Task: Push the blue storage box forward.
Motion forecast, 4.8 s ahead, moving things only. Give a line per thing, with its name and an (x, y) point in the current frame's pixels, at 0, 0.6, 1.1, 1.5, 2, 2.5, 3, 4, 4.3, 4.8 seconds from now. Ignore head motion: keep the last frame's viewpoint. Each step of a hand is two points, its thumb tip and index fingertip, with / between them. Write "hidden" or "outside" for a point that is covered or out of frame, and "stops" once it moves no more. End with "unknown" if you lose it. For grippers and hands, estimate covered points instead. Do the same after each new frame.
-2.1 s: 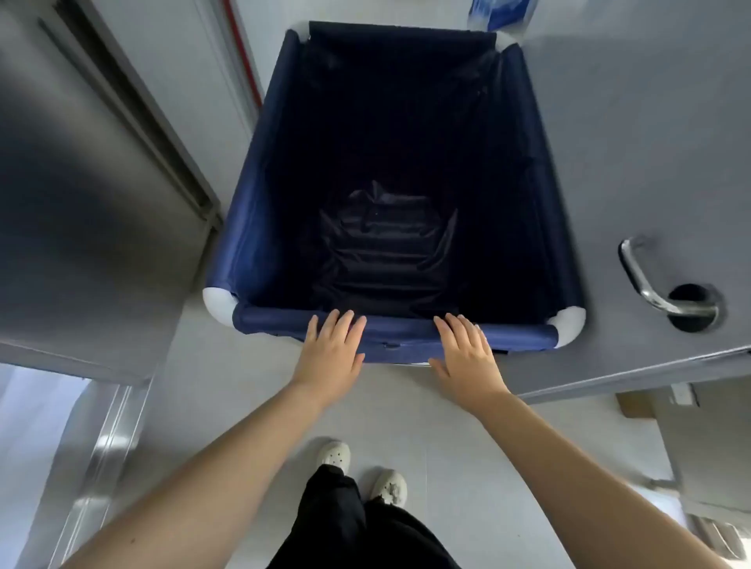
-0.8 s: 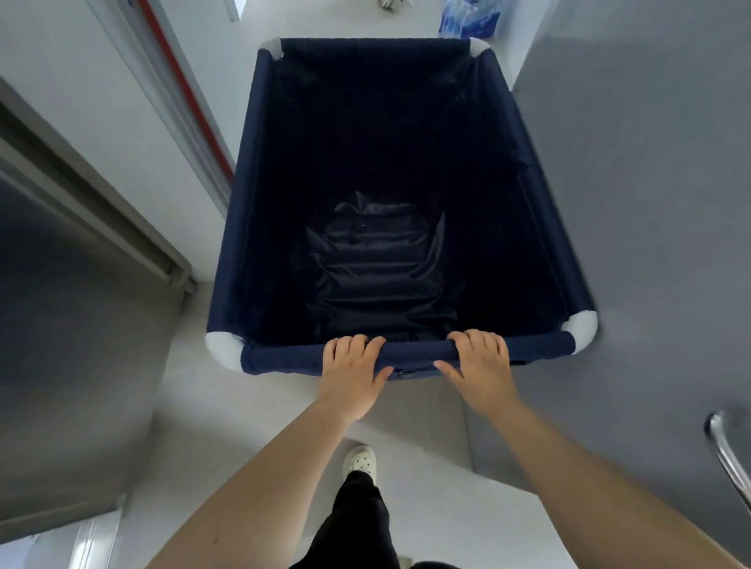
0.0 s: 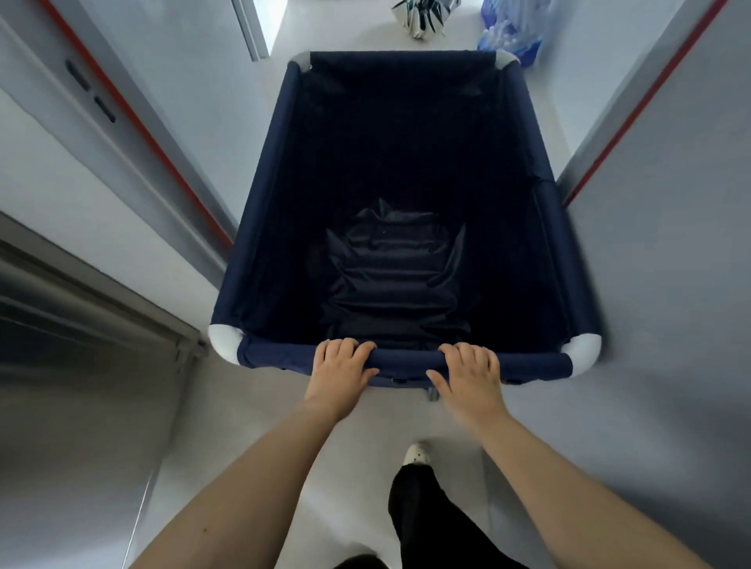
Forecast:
navy blue fabric storage box cart: (406, 211) (400, 113) (394, 57) (404, 16) outside outside outside outside outside outside
left hand: (375, 364)/(369, 342) (386, 235)/(382, 223) (385, 157)/(382, 148) (401, 110)/(397, 102) (456, 62)/(454, 43) (453, 46)/(454, 36) (456, 43)/(464, 28) (515, 59)/(533, 42) (497, 60)/(513, 38) (446, 50)/(463, 25)
right hand: (431, 372)/(445, 354) (432, 235)/(440, 224) (423, 157)/(432, 152) (436, 105)/(442, 102) (476, 46)/(481, 43) (467, 33)/(470, 33) (461, 36)/(467, 36) (534, 65)/(549, 62) (533, 63)/(547, 75) (504, 75)/(524, 75)

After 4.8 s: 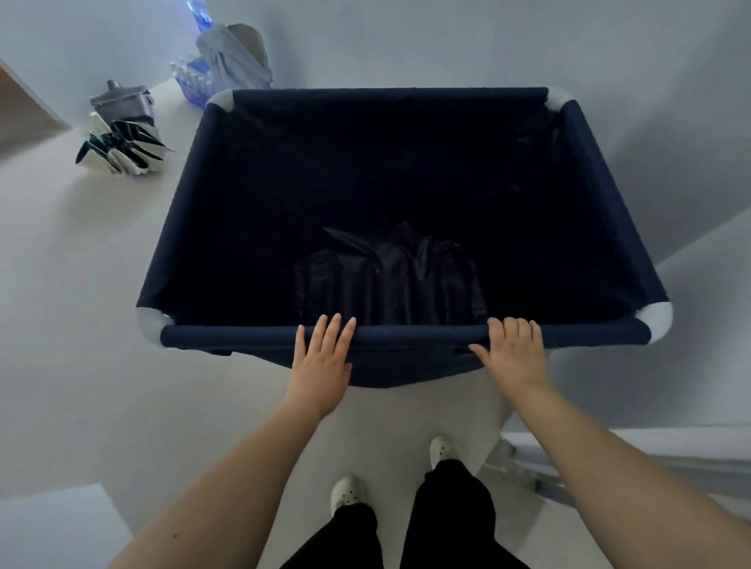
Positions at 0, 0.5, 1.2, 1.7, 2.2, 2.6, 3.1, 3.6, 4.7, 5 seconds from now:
navy blue fabric storage box cart: (397, 225) (412, 251) (402, 231) (394, 209) (386, 204) (395, 204) (413, 220) (414, 236) (230, 191) (169, 176)
left hand: (349, 361)/(346, 316) (307, 373)/(307, 330) (312, 369)/(316, 318) (334, 354)/(338, 306) (340, 371)/(346, 312) (337, 372)/(347, 317) (318, 382)/(338, 331) (301, 359)/(325, 320) (143, 303)/(163, 266) (96, 290)/(106, 247)
right hand: (474, 349)/(498, 331) (467, 391)/(500, 388) (464, 363)/(491, 341) (483, 327)/(506, 307) (487, 301)/(507, 280) (490, 314)/(514, 293) (484, 353)/(517, 342) (467, 386)/(503, 373) (274, 313)/(313, 302) (219, 290)/(259, 279)

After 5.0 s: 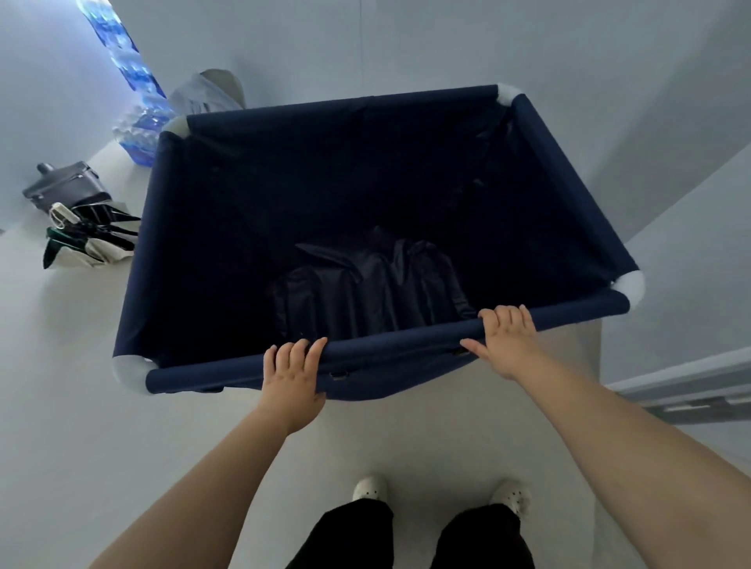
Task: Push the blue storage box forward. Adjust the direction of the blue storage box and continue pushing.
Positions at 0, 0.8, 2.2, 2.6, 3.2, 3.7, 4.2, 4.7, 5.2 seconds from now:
navy blue fabric storage box cart: (361, 237) (306, 211) (605, 179) (629, 185) (613, 162) (524, 142) (510, 133) (485, 107) (435, 99)
left hand: (325, 385)/(318, 335) (327, 360)/(303, 312) (544, 313)/(546, 268) (545, 290)/(549, 249) (453, 268)/(461, 228) (343, 195)/(359, 163) (376, 125)/(399, 106) (382, 132)/(406, 129) (343, 135)/(363, 133)
right hand: (460, 336)/(482, 312) (426, 262)/(437, 239) (685, 282)/(702, 268) (686, 288)/(703, 278) (540, 265)/(540, 239) (367, 186)/(383, 167) (381, 148)/(400, 135) (384, 155)/(404, 163) (342, 162)/(362, 168)

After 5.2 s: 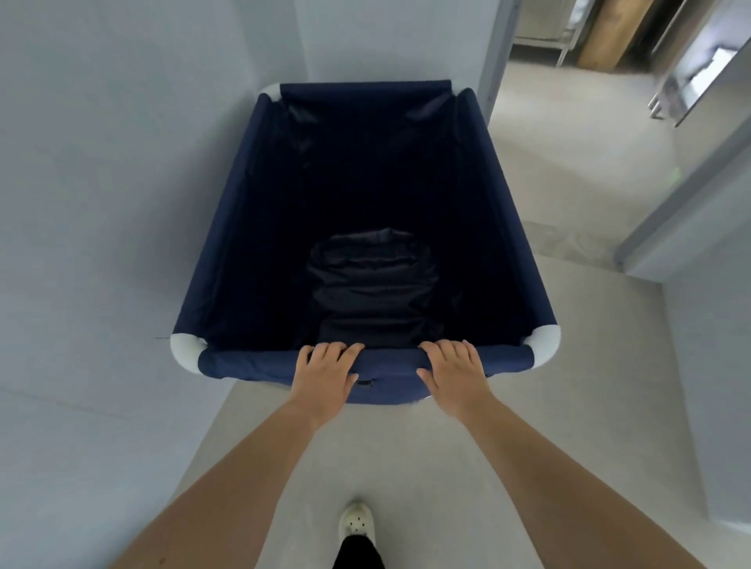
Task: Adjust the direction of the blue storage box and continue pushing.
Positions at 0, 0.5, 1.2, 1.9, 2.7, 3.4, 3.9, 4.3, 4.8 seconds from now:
navy blue fabric storage box cart: (366, 232) (361, 326) (357, 300) (364, 179) (382, 173) (376, 214) (376, 200) (372, 164) (361, 158)
left hand: (354, 373)/(356, 343) (371, 523)/(378, 479) (362, 485)/(371, 444) (345, 291)/(354, 275) (343, 288)/(340, 269) (357, 360)/(346, 335) (358, 326)/(348, 306) (346, 281)/(335, 269) (330, 282)/(327, 263)
right hand: (418, 365)/(422, 340) (463, 496)/(457, 466) (449, 469)/(453, 444) (408, 293)/(413, 282) (409, 285)/(405, 269) (427, 337)/(418, 322) (423, 318)/(414, 304) (406, 279)/(401, 267) (394, 279)/(389, 266)

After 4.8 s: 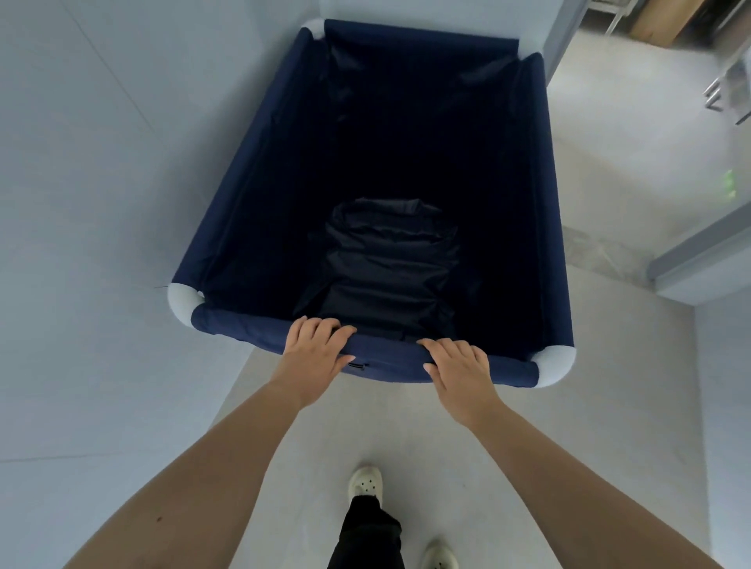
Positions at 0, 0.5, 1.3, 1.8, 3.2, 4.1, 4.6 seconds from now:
navy blue fabric storage box cart: (397, 197) (414, 195) (499, 188) (472, 186) (480, 168) (415, 320) (413, 316)
left hand: (347, 355)/(344, 329) (332, 332)/(334, 304) (619, 248)/(598, 213) (585, 188)/(564, 164) (558, 243)/(537, 244) (525, 352)/(503, 348) (527, 372)/(502, 368)
right hand: (428, 360)/(422, 338) (406, 353)/(408, 323) (663, 247)/(649, 218) (601, 157)/(585, 137) (556, 194)/(533, 188) (513, 274)/(486, 260) (510, 281)/(490, 273)

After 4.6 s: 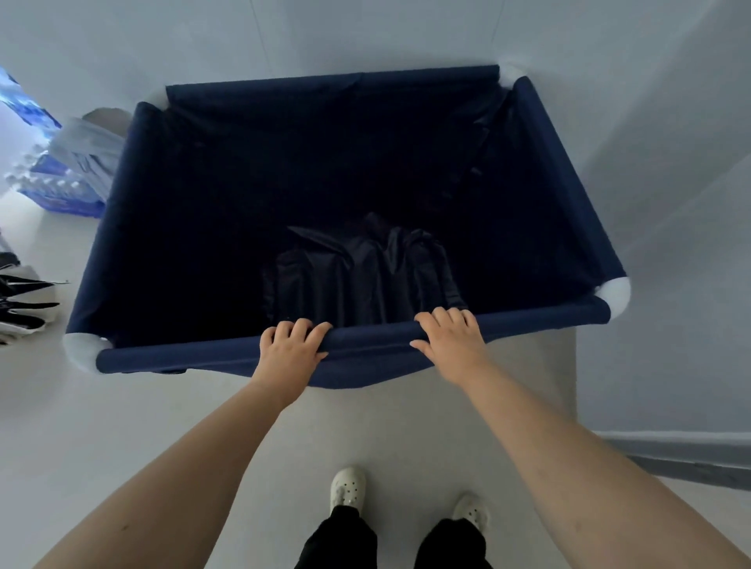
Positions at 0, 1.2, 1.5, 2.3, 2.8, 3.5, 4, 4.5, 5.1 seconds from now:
navy blue fabric storage box cart: (343, 221) (494, 235) (547, 243) (595, 226) (598, 216) (614, 222) (618, 219) (630, 228) (615, 223)
left hand: (319, 355)/(319, 327) (454, 370)/(455, 341) (510, 373)/(510, 343) (541, 338)/(545, 312) (544, 333)/(549, 305) (542, 332)/(546, 305) (564, 338)/(560, 302) (684, 376)/(682, 333) (672, 375)/(679, 334)
right hand: (412, 339)/(421, 321) (559, 368)/(559, 344) (612, 378)/(613, 354) (641, 360)/(644, 340) (640, 356)/(645, 339) (640, 358)/(645, 338) (654, 347)/(646, 332) outside outside

